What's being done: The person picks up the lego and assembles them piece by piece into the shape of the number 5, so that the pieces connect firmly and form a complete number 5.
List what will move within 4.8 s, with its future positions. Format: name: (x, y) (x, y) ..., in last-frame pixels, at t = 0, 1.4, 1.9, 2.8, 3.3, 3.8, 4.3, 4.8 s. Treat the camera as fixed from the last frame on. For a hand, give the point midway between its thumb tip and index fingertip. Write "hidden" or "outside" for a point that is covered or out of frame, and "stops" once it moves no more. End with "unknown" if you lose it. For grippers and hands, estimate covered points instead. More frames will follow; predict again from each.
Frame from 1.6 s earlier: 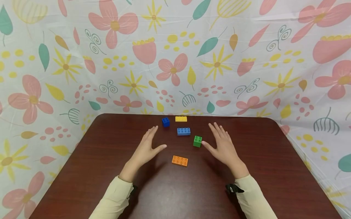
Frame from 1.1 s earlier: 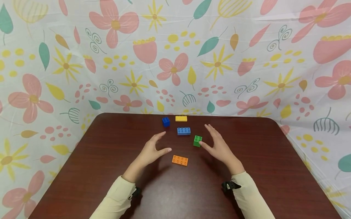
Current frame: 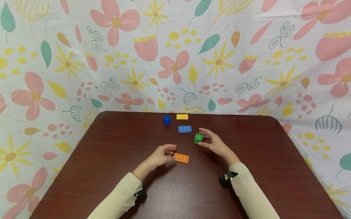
green square lego brick: (199, 139) (196, 139) (194, 140) (186, 151) (186, 153) stops
right hand: (205, 136) (203, 138) (200, 139) (193, 151) (192, 154) stops

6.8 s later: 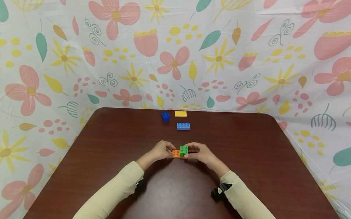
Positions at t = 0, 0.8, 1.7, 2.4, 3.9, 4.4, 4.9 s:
light blue long lego brick: (183, 126) (183, 126) (183, 126) (184, 127) (180, 129) (180, 136) (180, 142)
left hand: (180, 154) (181, 134) (188, 123) (186, 126) (182, 129) (182, 136) (182, 142)

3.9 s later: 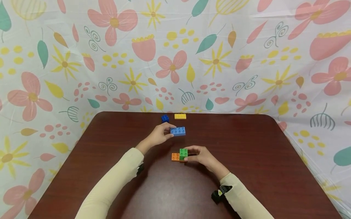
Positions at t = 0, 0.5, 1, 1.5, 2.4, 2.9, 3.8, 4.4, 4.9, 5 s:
light blue long lego brick: (178, 131) (179, 138) (179, 143) (179, 147) (180, 150) stops
left hand: (181, 132) (181, 138) (181, 144) (181, 147) (184, 151) (187, 151) stops

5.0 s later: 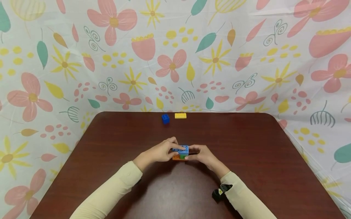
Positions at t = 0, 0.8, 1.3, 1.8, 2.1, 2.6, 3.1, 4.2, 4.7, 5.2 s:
right hand: (191, 153) (191, 153) (191, 153) (190, 153) (190, 153) (190, 153) (190, 153) (190, 153) (192, 153) (192, 139)

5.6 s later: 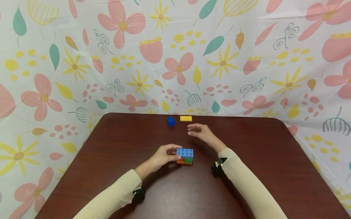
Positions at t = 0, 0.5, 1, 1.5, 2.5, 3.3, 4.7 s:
dark blue square lego brick: (171, 122) (171, 122) (171, 122) (171, 122) (170, 124) (176, 123) (180, 126)
right hand: (194, 130) (188, 121) (179, 120) (177, 121) (177, 124) (183, 121) (188, 124)

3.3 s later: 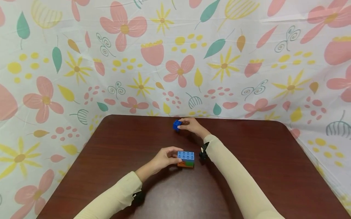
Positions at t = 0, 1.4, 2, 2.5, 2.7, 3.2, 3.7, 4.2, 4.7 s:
dark blue square lego brick: (177, 125) (181, 128) (183, 137) (183, 148) (182, 150) stops
right hand: (184, 124) (189, 126) (192, 136) (192, 146) (191, 148) (190, 150) stops

